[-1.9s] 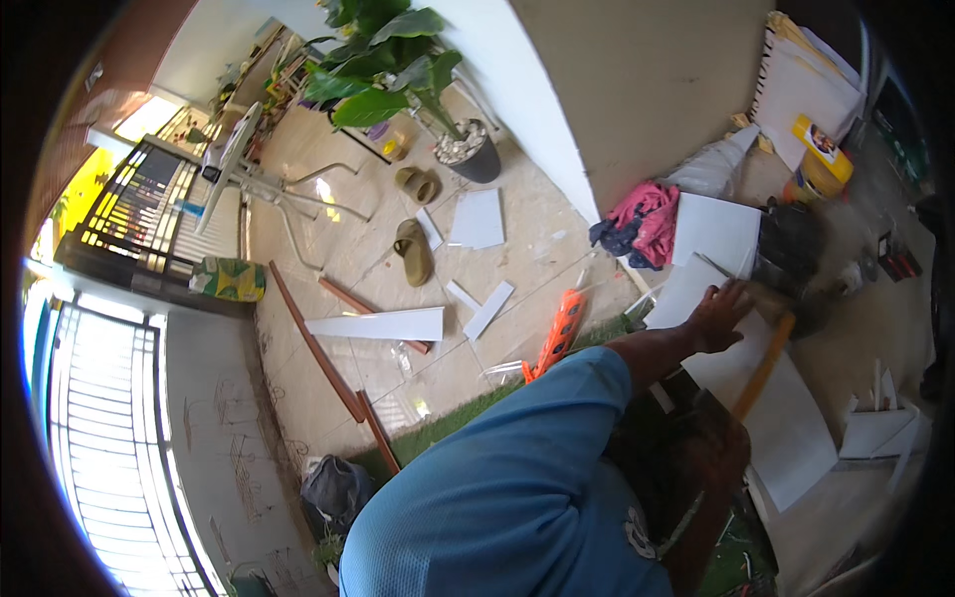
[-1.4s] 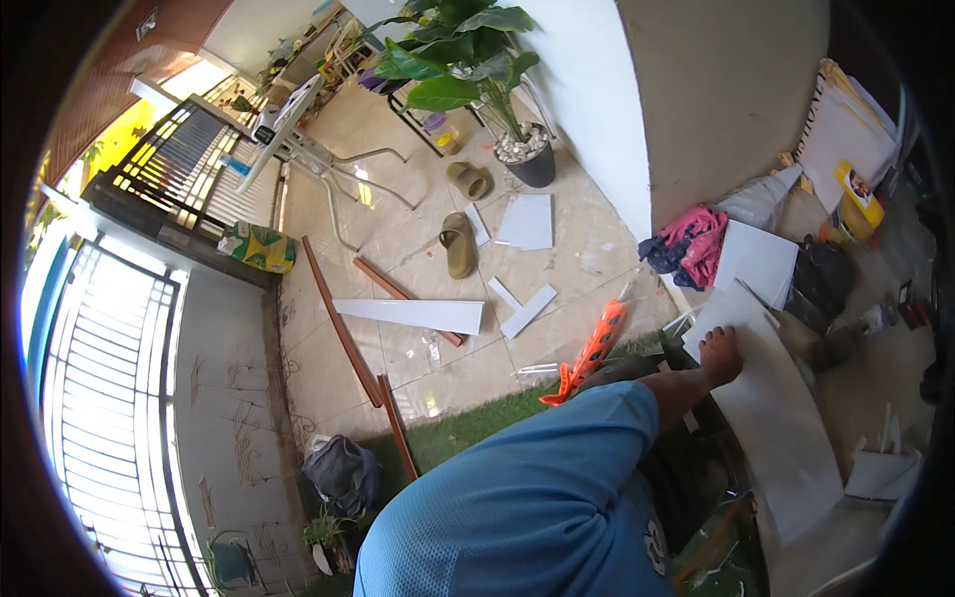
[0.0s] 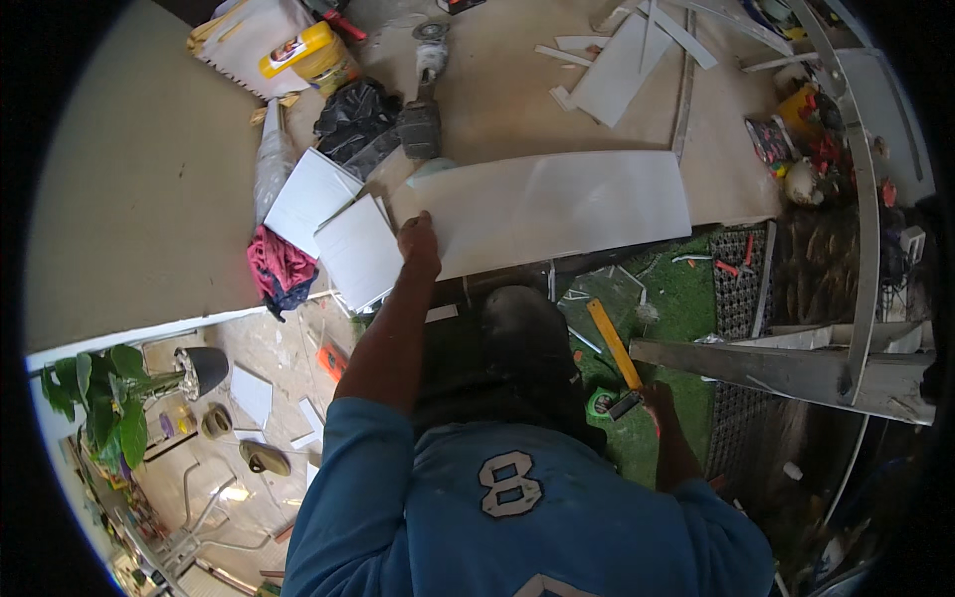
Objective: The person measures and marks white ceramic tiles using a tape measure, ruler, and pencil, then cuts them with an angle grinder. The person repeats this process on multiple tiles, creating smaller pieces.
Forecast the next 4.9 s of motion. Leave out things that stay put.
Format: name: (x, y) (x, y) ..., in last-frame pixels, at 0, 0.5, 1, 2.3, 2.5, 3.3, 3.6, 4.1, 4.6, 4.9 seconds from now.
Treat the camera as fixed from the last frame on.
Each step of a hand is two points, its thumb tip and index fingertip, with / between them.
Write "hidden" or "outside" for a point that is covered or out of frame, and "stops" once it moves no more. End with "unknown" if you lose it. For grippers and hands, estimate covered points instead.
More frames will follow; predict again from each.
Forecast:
long white tile: (549, 206) (532, 199) (507, 197) (528, 190) (547, 183) (521, 206) (539, 215) (525, 167) stops
cordless angle grinder: (425, 90) (425, 90) (425, 90) (425, 90) (425, 90) (441, 93) (472, 97) (576, 246) (569, 270) (566, 268)
red pencil: (654, 422) hidden hidden (687, 191) stops
left hand: (425, 211)/(427, 220) (397, 216)/(403, 220) (368, 232)/(379, 233) (396, 236)/(398, 222) (420, 226)/(411, 222) (449, 237)/(450, 250) (437, 223)/(446, 235) (464, 220)/(424, 171) (472, 240)/(449, 162) unknown
right hand: (637, 386)/(643, 387) (605, 324)/(610, 323) (667, 190)/(672, 190) (609, 402)/(614, 402) (583, 328)/(590, 324) (426, 80)/(435, 95) (467, 69)/(464, 86) (569, 284)/(586, 268) (565, 306)/(592, 289) (564, 304)/(591, 289)

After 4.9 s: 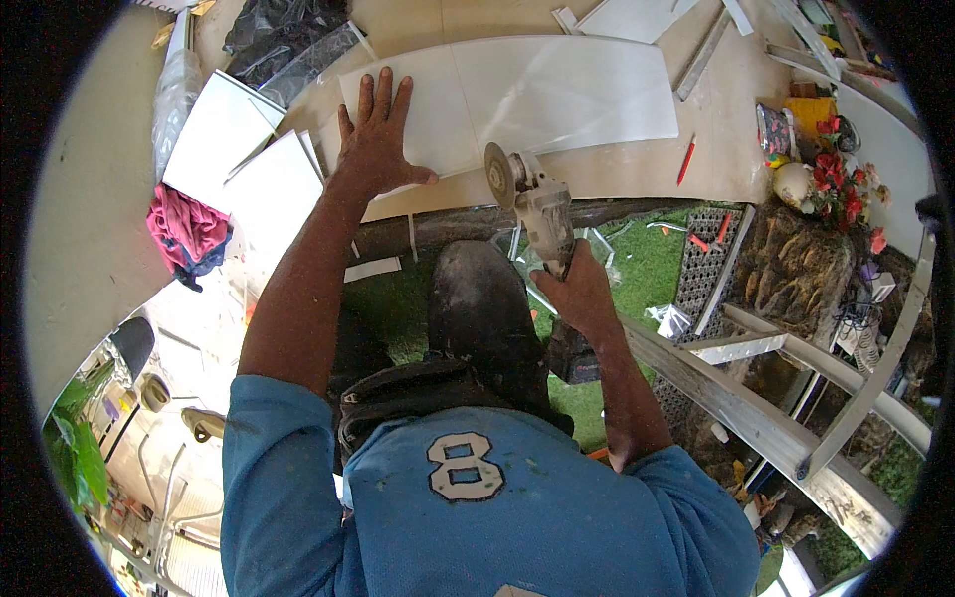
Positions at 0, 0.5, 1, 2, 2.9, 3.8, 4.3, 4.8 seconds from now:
cordless angle grinder: (549, 242) (547, 240) (547, 240) hidden (544, 224) (538, 206) (535, 190) (533, 177)

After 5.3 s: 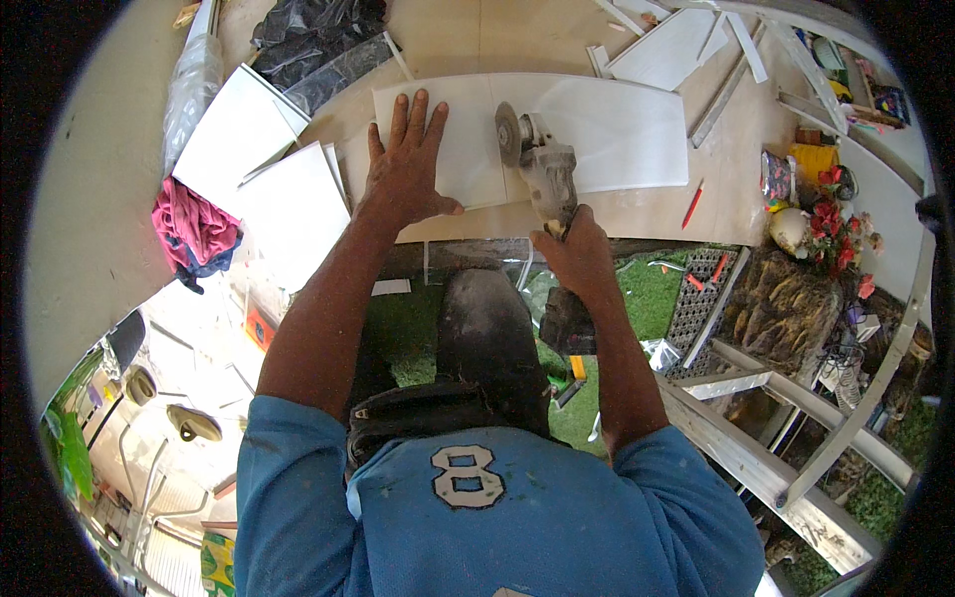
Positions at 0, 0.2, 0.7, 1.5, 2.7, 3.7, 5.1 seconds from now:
long white tile: (564, 125) (564, 125) (564, 125) (564, 125) (564, 125) (645, 148) (497, 129)
small square white tile piece: hidden hidden hidden (455, 142) (403, 146) (288, 209) (288, 209)
cordless angle grinder: (554, 206) (553, 198) (551, 189) (547, 160) (573, 209) (669, 258) (656, 152)
right hand: (536, 239)/(571, 227) (534, 231)/(571, 218) (533, 220)/(568, 210) (527, 192)/(562, 184) (557, 221)/(563, 223) (694, 244)/(680, 234) (664, 133)/(649, 134)

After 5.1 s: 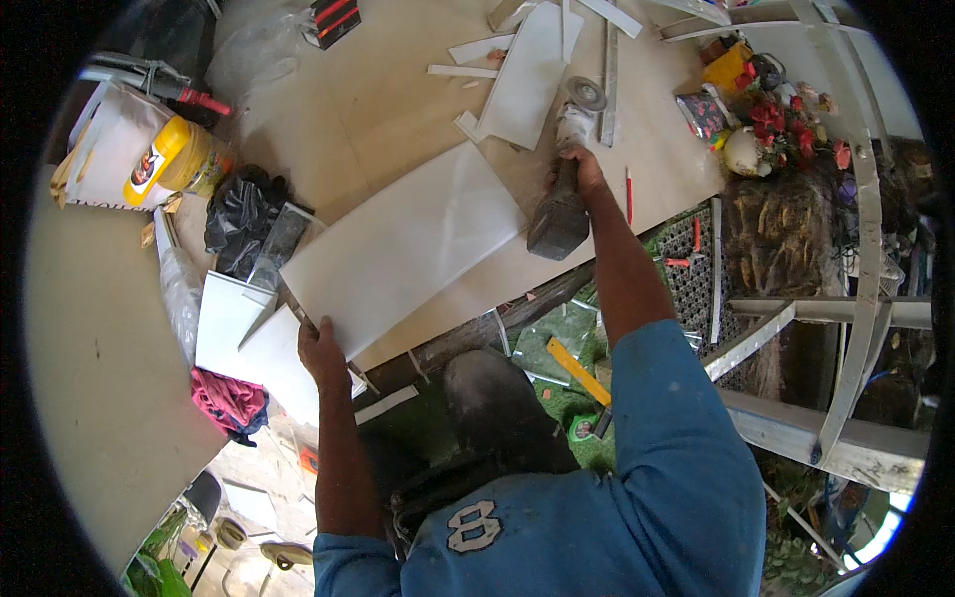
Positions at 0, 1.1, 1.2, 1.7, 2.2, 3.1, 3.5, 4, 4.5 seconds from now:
green tape measure: (582, 428) (582, 428) (582, 428) (570, 410) (550, 382) (472, 211) stops
left hand: (325, 318)/(324, 310) (296, 505)/(296, 493) (301, 517)/(298, 504) (318, 509)/(317, 494) (514, 464)/(512, 449) (313, 306)/(306, 304) (339, 297)/(324, 275) (364, 270)/(362, 266) (363, 266)/(359, 261)
right hand: (565, 150)/(555, 159) (584, 402)/(596, 388) (587, 397)/(601, 384) (560, 399)/(572, 386) (548, 475)/(546, 432) (459, 237)/(443, 215) (464, 244)/(449, 217) (469, 240)/(448, 200) (621, 166)/(644, 173)

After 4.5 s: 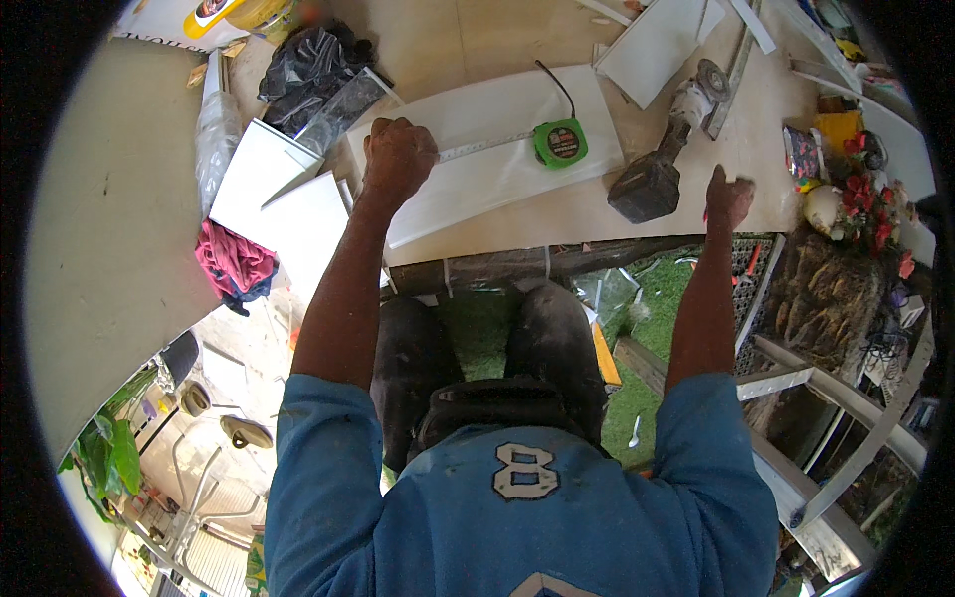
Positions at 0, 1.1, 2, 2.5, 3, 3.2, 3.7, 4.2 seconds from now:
red pencil: (706, 213) (508, 150) (504, 151) (529, 118) (518, 168) (562, 237) (717, 214) hidden
green tape measure: (560, 143) (546, 131) (547, 131) (520, 144) (503, 221) (543, 295) (692, 201) (694, 218)
left hand: (429, 156)/(426, 149) (428, 153)/(427, 151) (430, 153)/(428, 149) (427, 153)/(427, 150) (459, 218)/(460, 208) (517, 293)/(535, 272) (449, 333)/(470, 309) (416, 357)/(422, 334)
right hand: (716, 163)/(733, 179) (491, 155)/(492, 151) (487, 157)/(489, 153) (503, 156)/(517, 123) (500, 243)/(507, 187) (533, 303)/(558, 254) (675, 198)/(707, 204) (588, 382)/(592, 382)

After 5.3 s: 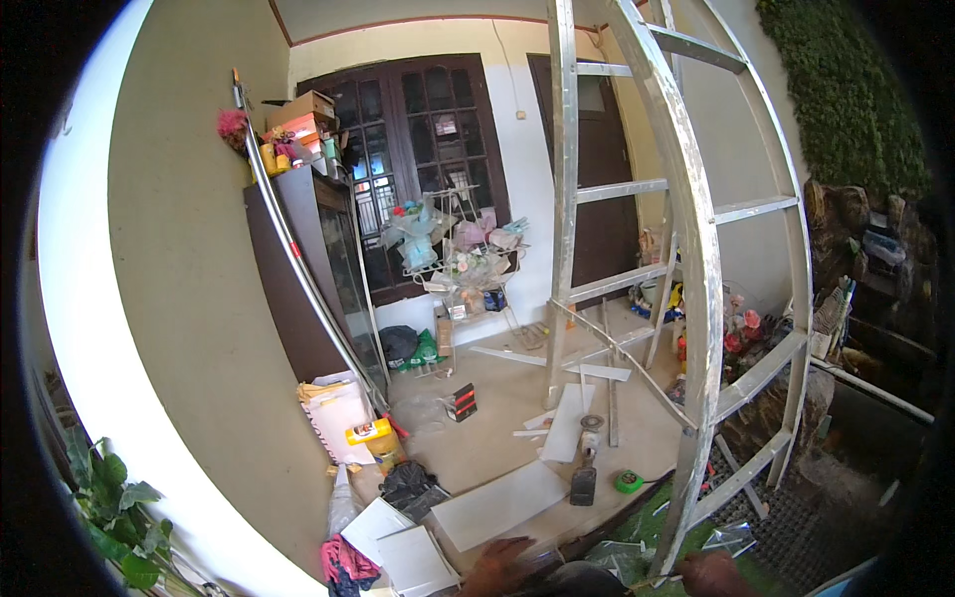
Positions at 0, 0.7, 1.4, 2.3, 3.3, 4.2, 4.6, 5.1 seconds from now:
left hand: (536, 568)/(534, 540) (492, 517)/(487, 516) (467, 516)/(457, 495) (486, 521)/(477, 500) stops
right hand: (682, 580)/(679, 573) (537, 538)/(541, 533) (502, 543)/(503, 545) (507, 540)/(506, 543) stops

